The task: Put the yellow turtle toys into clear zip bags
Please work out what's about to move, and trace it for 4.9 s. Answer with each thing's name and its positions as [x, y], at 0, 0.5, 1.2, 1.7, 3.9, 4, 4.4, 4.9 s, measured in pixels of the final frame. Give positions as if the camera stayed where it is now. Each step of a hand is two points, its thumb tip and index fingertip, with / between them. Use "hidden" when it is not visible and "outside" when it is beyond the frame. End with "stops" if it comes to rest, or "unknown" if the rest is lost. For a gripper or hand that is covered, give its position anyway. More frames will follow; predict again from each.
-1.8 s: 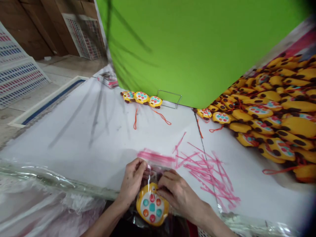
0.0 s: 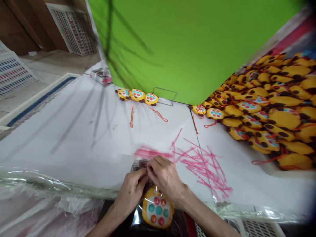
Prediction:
clear plastic bag: [156, 201] [156, 194] [155, 194] [155, 194] hidden hidden hidden hidden
yellow turtle toy: [151, 99] [151, 99] [151, 99] [151, 99] [152, 114] [149, 118] [148, 128] [155, 133]
left hand: [148, 175]/[155, 175] [143, 172]/[144, 177] [143, 174]/[144, 179] [143, 175]/[142, 179] unknown
right hand: [150, 167]/[150, 171] [218, 173]/[218, 175] [204, 164]/[200, 154] [168, 177]/[171, 178] [150, 115]/[153, 107] [149, 116]/[150, 111] [150, 120]/[148, 117] [161, 150]/[154, 142]

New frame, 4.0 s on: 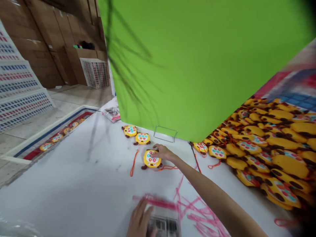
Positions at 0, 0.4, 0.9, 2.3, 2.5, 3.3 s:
yellow turtle toy: [153, 159] [153, 183] [162, 195] [169, 171] [170, 187] [172, 216]
right hand: [152, 156]/[154, 148] [154, 168]/[152, 162] [166, 209]/[159, 194] [176, 174]/[173, 172] [178, 181]/[175, 182] [183, 214]/[180, 215]

